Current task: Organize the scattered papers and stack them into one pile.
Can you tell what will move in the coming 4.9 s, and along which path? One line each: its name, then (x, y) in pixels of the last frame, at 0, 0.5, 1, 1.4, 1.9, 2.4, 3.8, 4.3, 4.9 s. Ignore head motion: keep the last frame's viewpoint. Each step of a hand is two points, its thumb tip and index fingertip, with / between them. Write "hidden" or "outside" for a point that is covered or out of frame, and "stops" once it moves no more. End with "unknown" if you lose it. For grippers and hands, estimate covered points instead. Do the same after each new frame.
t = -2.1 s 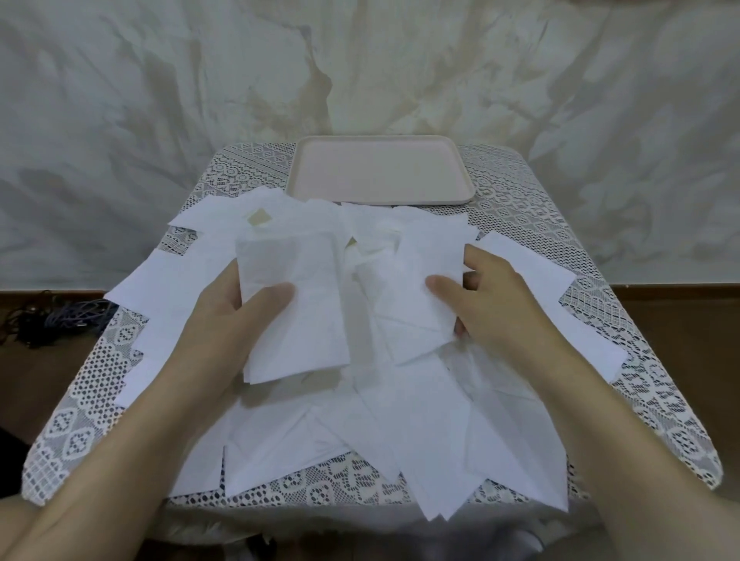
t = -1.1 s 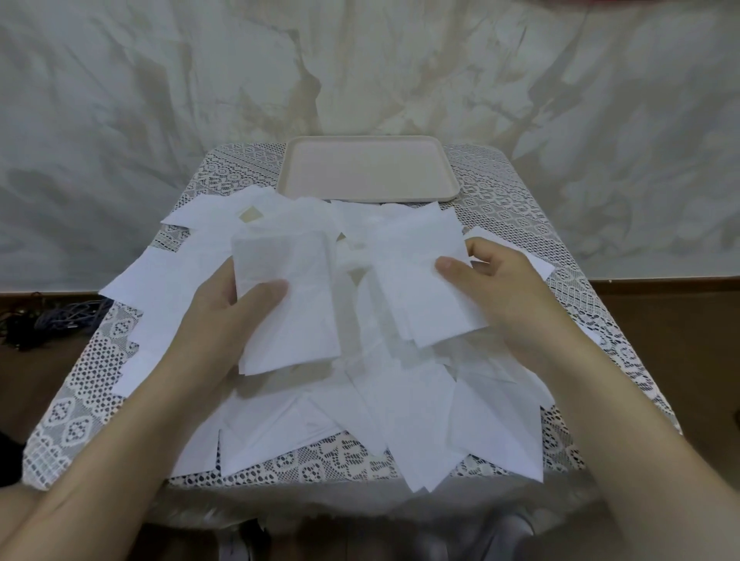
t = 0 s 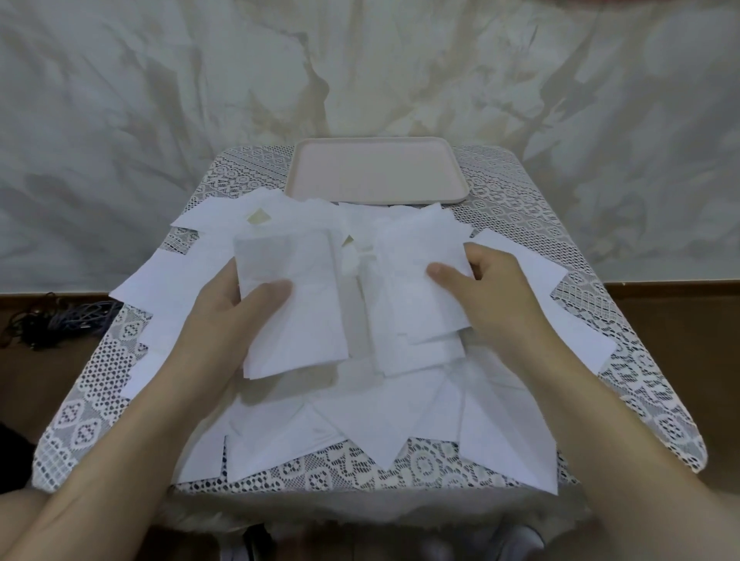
stack of white papers: (293, 302) (298, 307) (306, 305) (304, 305) (318, 302) (323, 296) (344, 306) (349, 303) (330, 300)
white paper sheets: (419, 283) (420, 294) (424, 306) (432, 285) (406, 274) (358, 296) hidden hidden hidden
left hand: (280, 283)/(291, 259) (286, 286)/(296, 262) (294, 285)/(305, 262) (291, 286)/(302, 262) (301, 272)/(314, 253) (291, 257)/(307, 241) (316, 286)/(323, 256) (317, 289)/(325, 255) (310, 284)/(323, 265)
right hand: (428, 261)/(444, 280) (435, 277)/(459, 290) (422, 298)/(438, 307) (438, 273)/(437, 275) (415, 268)/(402, 260) (369, 286)/(363, 267) (376, 289)/(390, 317) (372, 277)/(398, 293) (351, 294)/(361, 296)

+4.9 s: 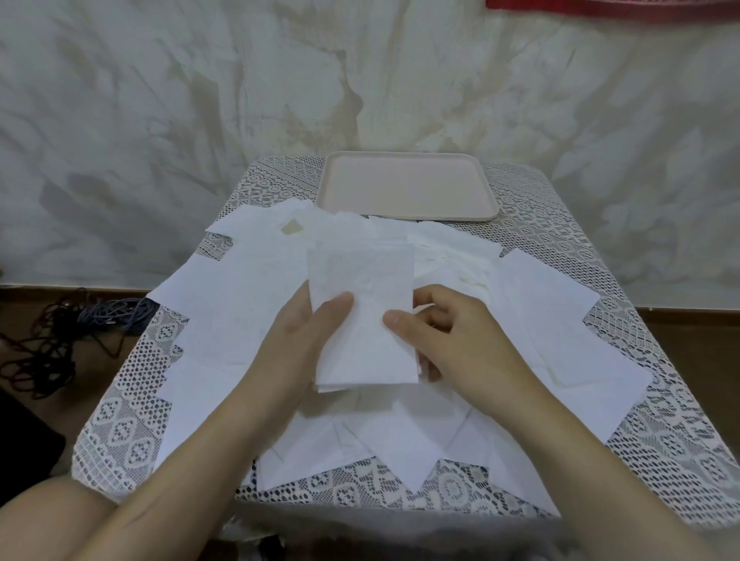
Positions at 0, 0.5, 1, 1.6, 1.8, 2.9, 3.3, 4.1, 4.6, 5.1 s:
stack of white papers: (364, 315) (328, 304) stops
white paper sheets: hidden (446, 326) (443, 325) (446, 366) (444, 361) (446, 335) (465, 314) (446, 302) (476, 307) (452, 320)
left hand: (347, 298)/(358, 279) (331, 295)/(328, 272) (321, 288)/(326, 265) stops
right hand: (386, 310)/(395, 312) (466, 303)/(470, 301) (460, 307)/(455, 313) (423, 360)/(429, 343) (421, 348)/(427, 337) (429, 315)/(443, 311) (464, 283)/(464, 284) (435, 279)/(442, 274) (471, 278)/(467, 271) (450, 297)/(451, 292)

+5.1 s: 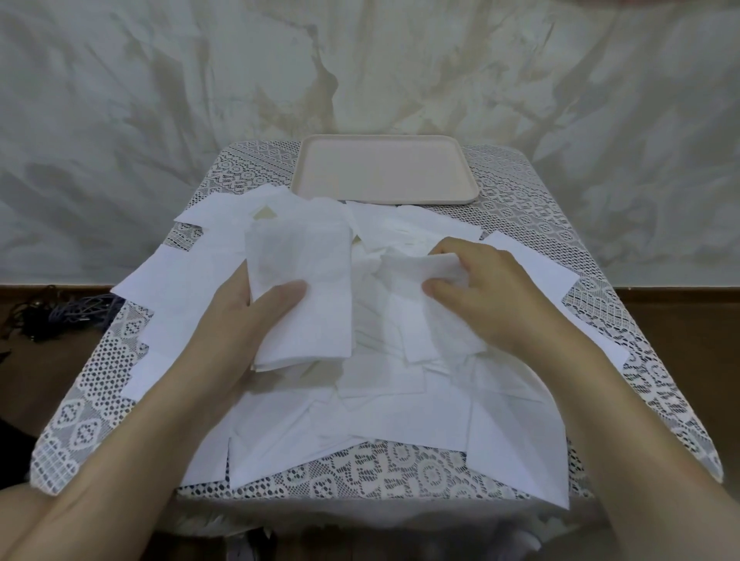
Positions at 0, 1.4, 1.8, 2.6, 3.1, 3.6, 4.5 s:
stack of white papers: (301, 294) (322, 292) (341, 296) (346, 297) (340, 303) (354, 313) (353, 318)
white paper sheets: (430, 305) (454, 255) (373, 299) (372, 301) (355, 312) hidden hidden
left hand: (295, 280)/(302, 257) (300, 272)/(316, 259) (304, 272)/(325, 254) (311, 278)/(326, 261) (311, 274)/(325, 259) (319, 282)/(341, 267) (342, 290)/(344, 263)
right hand: (427, 282)/(429, 277) (471, 237)/(467, 249) (391, 281)/(385, 276) (392, 278)/(406, 291) (380, 289)/(381, 306) (388, 277)/(408, 271) (380, 297)/(404, 310)

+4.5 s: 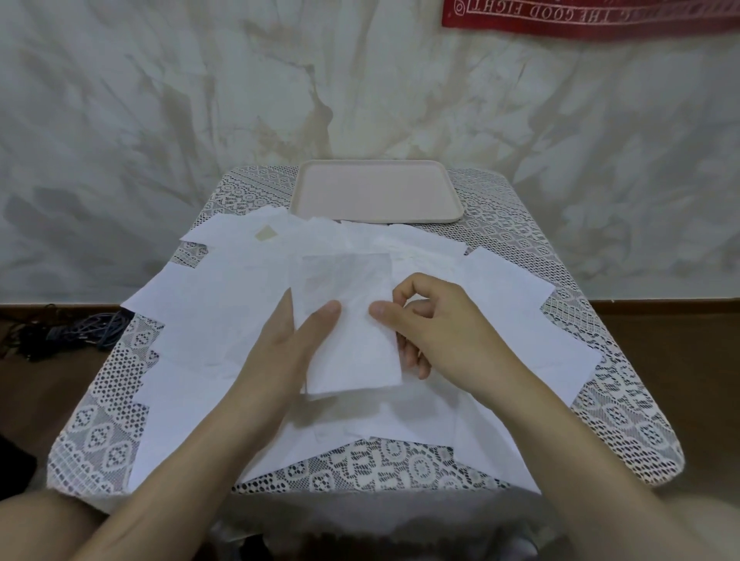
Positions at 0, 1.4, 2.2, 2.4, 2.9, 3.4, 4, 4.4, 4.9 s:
stack of white papers: (348, 324) (310, 304) (303, 299) (301, 298) (301, 298) (301, 299) (301, 299) (297, 306) (300, 306)
white paper sheets: hidden (402, 322) (422, 313) (430, 314) (401, 332) (426, 304) (421, 305) (418, 331) (429, 308)
left hand: (338, 298)/(340, 275) (311, 293)/(310, 277) (311, 291)/(302, 272) (302, 290)/(301, 272) (298, 287)/(299, 270) (300, 287)/(301, 270) (301, 287)/(301, 270) (295, 294)/(298, 276) (297, 293)/(300, 275)
right hand: (372, 305)/(394, 317) (406, 317)/(430, 307) (438, 291)/(439, 291) (448, 287)/(451, 292) (404, 315)/(420, 328) (442, 284)/(450, 291) (430, 289)/(445, 303) (412, 319)/(440, 323) (439, 291)/(439, 295)

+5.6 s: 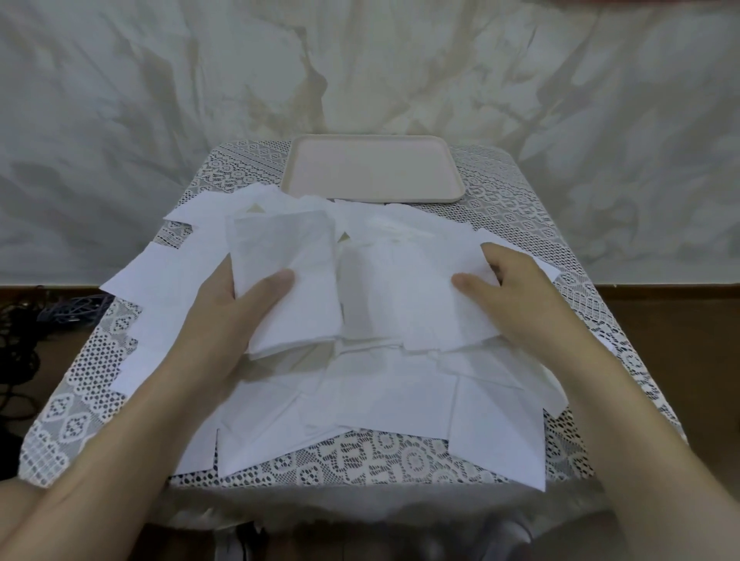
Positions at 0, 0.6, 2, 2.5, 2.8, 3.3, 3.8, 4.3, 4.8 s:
stack of white papers: (287, 282) (289, 285) (302, 285) (317, 295) (319, 292) (353, 319) (346, 302) (346, 300) (338, 299)
white paper sheets: (442, 291) (411, 291) (396, 283) (356, 308) (366, 297) (382, 299) hidden hidden hidden
left hand: (285, 268)/(286, 246) (286, 272)/(288, 253) (296, 272)/(300, 241) (302, 272)/(315, 250) (295, 269)/(318, 251) (332, 293)/(354, 278) (320, 289)/(339, 268) (321, 283)/(331, 264) (321, 278)/(325, 262)
right hand: (449, 271)/(473, 284) (405, 271)/(413, 264) (414, 263)/(398, 258) (364, 277)/(364, 274) (385, 268)/(387, 280) (384, 260)/(379, 256) (390, 271)/(398, 285) (372, 279)/(403, 307) (366, 299)/(404, 328)

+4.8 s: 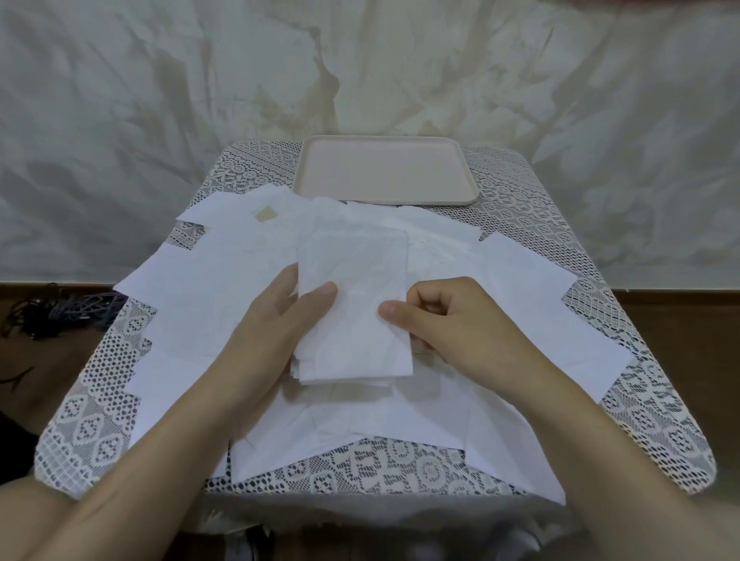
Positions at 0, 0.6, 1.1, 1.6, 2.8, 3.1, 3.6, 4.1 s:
stack of white papers: (354, 304) (329, 297) (318, 290) (316, 292) (307, 290) (308, 290) (309, 286) (314, 291)
white paper sheets: hidden (414, 304) (415, 301) (417, 299) (415, 302) (414, 304) (443, 292) (422, 293)
left hand: (337, 283)/(339, 266) (314, 292)/(320, 279) (301, 284)/(311, 274) (298, 281)/(311, 271) (293, 280)/(304, 268) (298, 280)/(305, 268) (297, 279)/(307, 269) (297, 284)/(310, 271)
right hand: (382, 305)/(421, 335) (421, 301)/(438, 318) (440, 280)/(434, 273) (444, 283)/(437, 267) (412, 291)/(434, 292) (414, 292)/(453, 296) (455, 285)/(471, 288) (423, 271)/(431, 273)

